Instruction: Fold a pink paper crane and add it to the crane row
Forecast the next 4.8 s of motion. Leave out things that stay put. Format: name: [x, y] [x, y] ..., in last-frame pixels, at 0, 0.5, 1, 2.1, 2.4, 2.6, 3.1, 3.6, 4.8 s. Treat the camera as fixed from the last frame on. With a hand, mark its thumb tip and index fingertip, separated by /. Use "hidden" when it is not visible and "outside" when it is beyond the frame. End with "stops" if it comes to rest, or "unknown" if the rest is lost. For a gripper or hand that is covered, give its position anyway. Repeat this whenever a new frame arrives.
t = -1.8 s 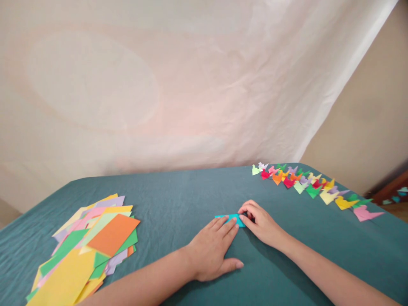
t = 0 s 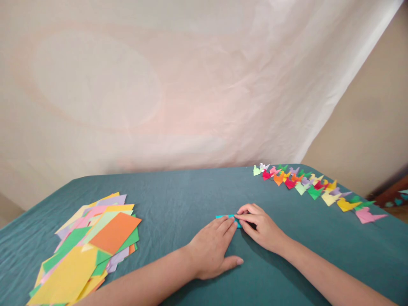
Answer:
turquoise folded origami paper: [232, 220] [232, 220] [232, 220] [234, 221] [233, 221] [232, 220] [230, 222] [232, 225] [235, 230]
left hand: [244, 264]/[239, 226] [240, 253]/[234, 225] [240, 254]/[234, 227] [240, 259]/[233, 227] [240, 261]/[236, 227] [241, 260]/[237, 227] [235, 257]/[228, 234] [233, 258]/[225, 243] [215, 238]/[216, 219]
right hand: [243, 222]/[233, 219] [242, 221]/[234, 221] [242, 232]/[230, 229] [251, 232]/[249, 236] [247, 231]/[244, 232] [243, 233]/[237, 229] [242, 231]/[237, 231] [250, 228]/[244, 231] [232, 226]/[230, 224]

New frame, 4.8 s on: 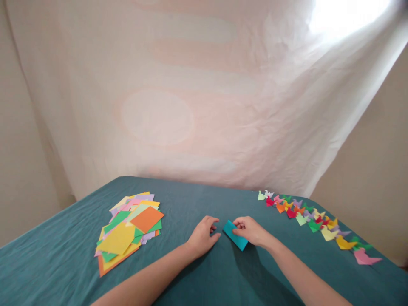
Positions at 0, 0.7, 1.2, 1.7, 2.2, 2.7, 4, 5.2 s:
left hand: [219, 236]/[221, 222] [230, 234]/[232, 227] [228, 229]/[230, 226] [227, 229]/[230, 227] [225, 230]/[230, 225] [227, 232]/[231, 226] [230, 230]/[230, 234] [229, 229]/[228, 231]
right hand: [233, 231]/[232, 230] [236, 232]/[237, 223] [240, 236]/[239, 228] [239, 236]/[238, 231] [237, 240]/[236, 231] [238, 238]/[236, 232] [239, 234]/[235, 228] [239, 233]/[239, 231]

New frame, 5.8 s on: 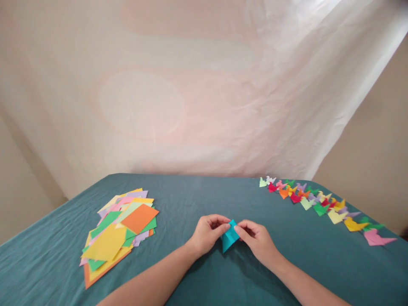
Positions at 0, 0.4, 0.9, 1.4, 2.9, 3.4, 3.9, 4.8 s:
right hand: [237, 228]/[237, 236] [237, 230]/[239, 239] [236, 233]/[236, 229] [240, 231]/[236, 223] [241, 227]/[238, 229] [236, 227]/[237, 233] [239, 227]/[238, 231] [238, 229]/[239, 237]

